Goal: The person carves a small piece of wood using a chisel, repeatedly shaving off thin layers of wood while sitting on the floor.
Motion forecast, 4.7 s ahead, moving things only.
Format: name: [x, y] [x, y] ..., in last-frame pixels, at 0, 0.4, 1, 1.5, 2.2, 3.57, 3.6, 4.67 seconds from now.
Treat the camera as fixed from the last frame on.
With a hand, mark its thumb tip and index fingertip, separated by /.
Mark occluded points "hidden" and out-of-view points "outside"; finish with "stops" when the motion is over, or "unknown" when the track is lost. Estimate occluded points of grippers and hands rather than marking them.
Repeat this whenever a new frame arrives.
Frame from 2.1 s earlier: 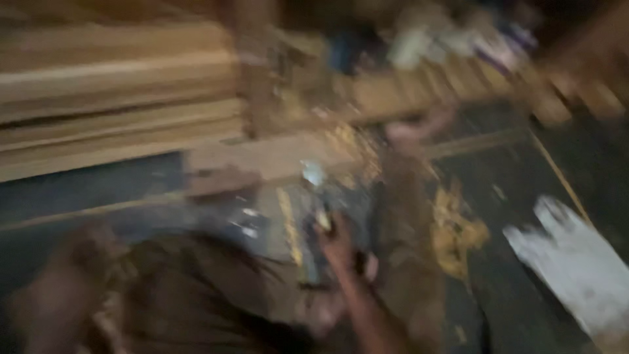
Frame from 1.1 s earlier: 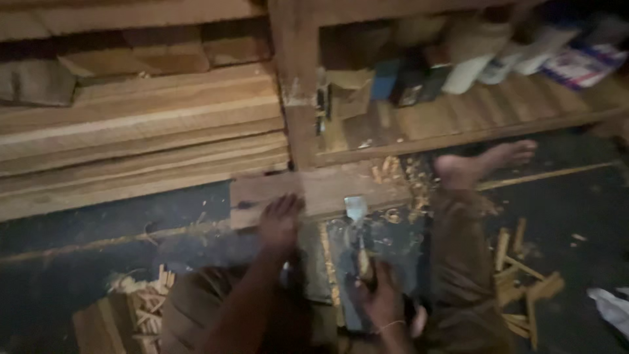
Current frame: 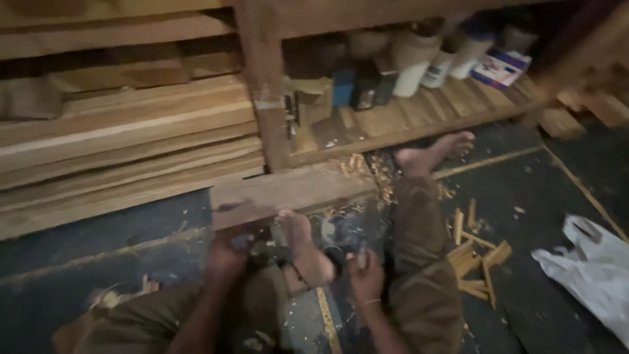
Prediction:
wide chisel with wooden handle: [360, 248] [346, 252] [334, 266] stops
left hand: [251, 239]/[241, 227] [262, 253]/[262, 241] [333, 274]/[311, 223] [361, 236]/[350, 198] [430, 123]/[441, 125] [408, 138]/[450, 139] [407, 140]/[451, 140] [392, 136]/[452, 147]
right hand: [352, 254]/[365, 249] [342, 265]/[352, 259] [452, 227]/[470, 212] [443, 237]/[449, 219] [464, 297]/[468, 281] [505, 312]/[497, 307] [503, 311]/[497, 305] outside/[483, 351]

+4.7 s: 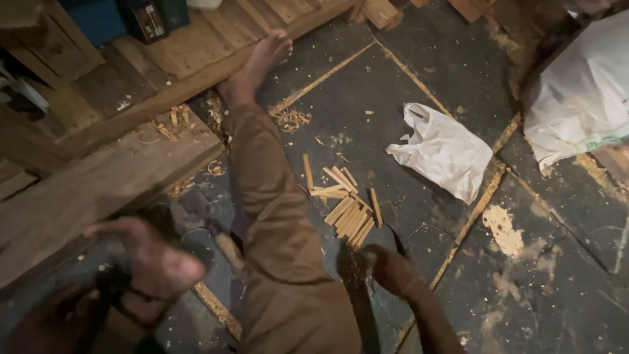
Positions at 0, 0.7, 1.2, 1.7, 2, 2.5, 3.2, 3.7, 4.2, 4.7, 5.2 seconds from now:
wide chisel with wooden handle: [214, 233] [214, 233] [213, 219] [212, 206] [219, 202] [226, 201] [194, 200] [187, 219] [184, 227] [172, 216] [164, 204]
small thin wooden stick: [375, 206] [375, 192] [221, 239] [185, 254] [182, 265] [124, 226] [104, 174] [101, 173] [88, 175] stops
left hand: [216, 60]/[289, 59] [205, 89]/[255, 87] [209, 258]/[209, 248] [159, 268]/[159, 261] [157, 305]/[145, 286] [110, 245]/[102, 235] [93, 168]/[75, 173] [87, 167]/[72, 176] [104, 189]/[91, 178] [157, 229]/[142, 209] [150, 212]/[135, 188]
right hand: [376, 262]/[364, 247] [362, 200]/[374, 205] [227, 278]/[226, 263] [209, 221]/[216, 205] [224, 220]/[220, 211] [224, 213]/[222, 198] [194, 215]/[205, 199] [196, 246]/[197, 223] [188, 242]/[193, 225] [180, 234]/[183, 218] [161, 225]/[165, 201]

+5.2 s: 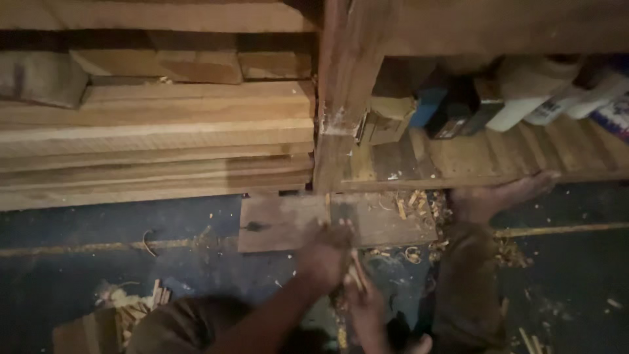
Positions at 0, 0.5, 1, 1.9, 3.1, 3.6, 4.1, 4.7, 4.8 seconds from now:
wide chisel with wooden handle: [350, 252] [339, 274] [339, 241] [364, 257] [343, 265] [338, 268] [338, 244] [352, 241] [358, 257]
left hand: [346, 258]/[348, 232] [350, 286]/[343, 261] [335, 259]/[339, 231] outside/[375, 339] [344, 290]/[345, 258] [339, 285]/[335, 252] [341, 254]/[342, 228] [355, 249]/[356, 219] [359, 274]/[360, 242]
right hand: [348, 275]/[358, 254] [345, 312]/[350, 287] [341, 270]/[348, 251] [361, 280]/[371, 263] [346, 298]/[355, 280] [340, 304]/[348, 285] [340, 272]/[347, 256] [351, 265]/[359, 248] [357, 290]/[366, 272]

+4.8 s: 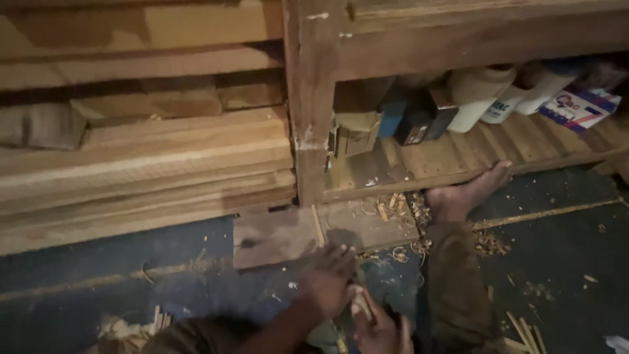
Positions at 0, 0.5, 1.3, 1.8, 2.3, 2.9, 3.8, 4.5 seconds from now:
wide chisel with wooden handle: [352, 277] [359, 282] [330, 269] [329, 237] [365, 272] [354, 273] [345, 287] [345, 284]
small thin wooden stick: [318, 225] [319, 224] [316, 212] [316, 212] [316, 219] [314, 220] [322, 225] [321, 224]
left hand: [352, 291]/[350, 260] [335, 256]/[331, 242] [336, 276]/[329, 257] [328, 242]/[326, 221] [326, 225]/[307, 211] [314, 218]/[310, 219] [316, 220]/[302, 218] [317, 221]/[302, 220]
right hand: [354, 310]/[362, 291] [362, 309]/[372, 291] [336, 294]/[341, 280] [329, 256]/[336, 240] [366, 299]/[372, 285] [357, 298]/[364, 281] [352, 315]/[358, 298] [351, 314]/[357, 297]

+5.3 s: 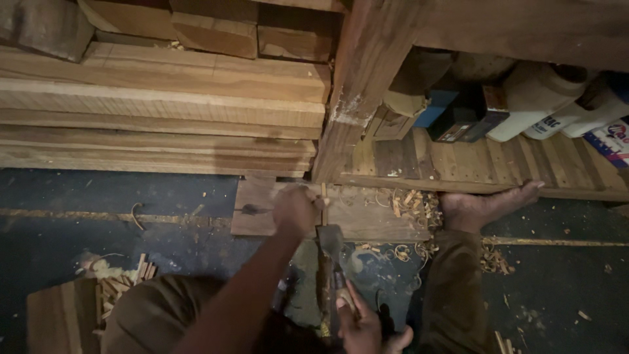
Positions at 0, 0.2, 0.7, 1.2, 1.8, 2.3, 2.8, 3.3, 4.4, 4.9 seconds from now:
wide chisel with wooden handle: [338, 272] [337, 273] [335, 243] [351, 254] [339, 273] [339, 271] [332, 227] [371, 270] [338, 273] [331, 262]
left hand: [324, 203]/[313, 201] [334, 285]/[335, 253] [329, 260]/[334, 232] [347, 267]/[352, 255] [342, 293]/[338, 258] [341, 287]/[337, 253] [330, 237]/[332, 210] [328, 208]/[317, 198] [322, 208]/[309, 198] [332, 276]/[333, 245]
right hand: [338, 306]/[347, 287] [337, 306]/[345, 287] [334, 271]/[344, 254] [349, 275]/[360, 259] [339, 307]/[346, 286] [340, 304]/[349, 284] [329, 244]/[339, 230] [369, 293]/[381, 282] [340, 305]/[348, 286] [331, 304]/[340, 283]

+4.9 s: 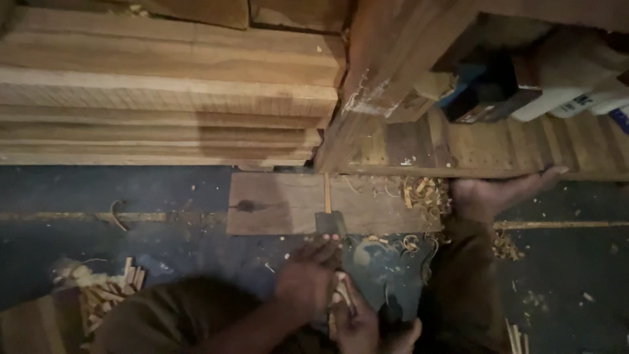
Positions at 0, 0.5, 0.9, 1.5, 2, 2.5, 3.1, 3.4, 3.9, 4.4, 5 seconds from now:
wide chisel with wooden handle: [336, 260] [348, 249] [348, 277] [342, 228] [369, 260] [368, 268] [345, 281] [342, 263] [343, 235] [376, 271] [347, 268]
left hand: [340, 279]/[340, 245] [345, 252]/[350, 232] [350, 296]/[348, 261] [344, 238]/[345, 211] [334, 214]/[329, 200] [333, 201]/[325, 198] [343, 250]/[339, 232] [348, 270]/[345, 246] [338, 237]/[343, 223] [339, 207]/[331, 201] [337, 202]/[314, 194]
right hand: [338, 304]/[347, 281] [342, 265]/[354, 247] [349, 321]/[359, 300] [341, 259]/[349, 241] [366, 289]/[378, 277] [364, 304]/[377, 280] [344, 318]/[352, 294] [345, 304]/[355, 278] [345, 260]/[356, 237] [374, 302]/[384, 288] [351, 303]/[359, 283]

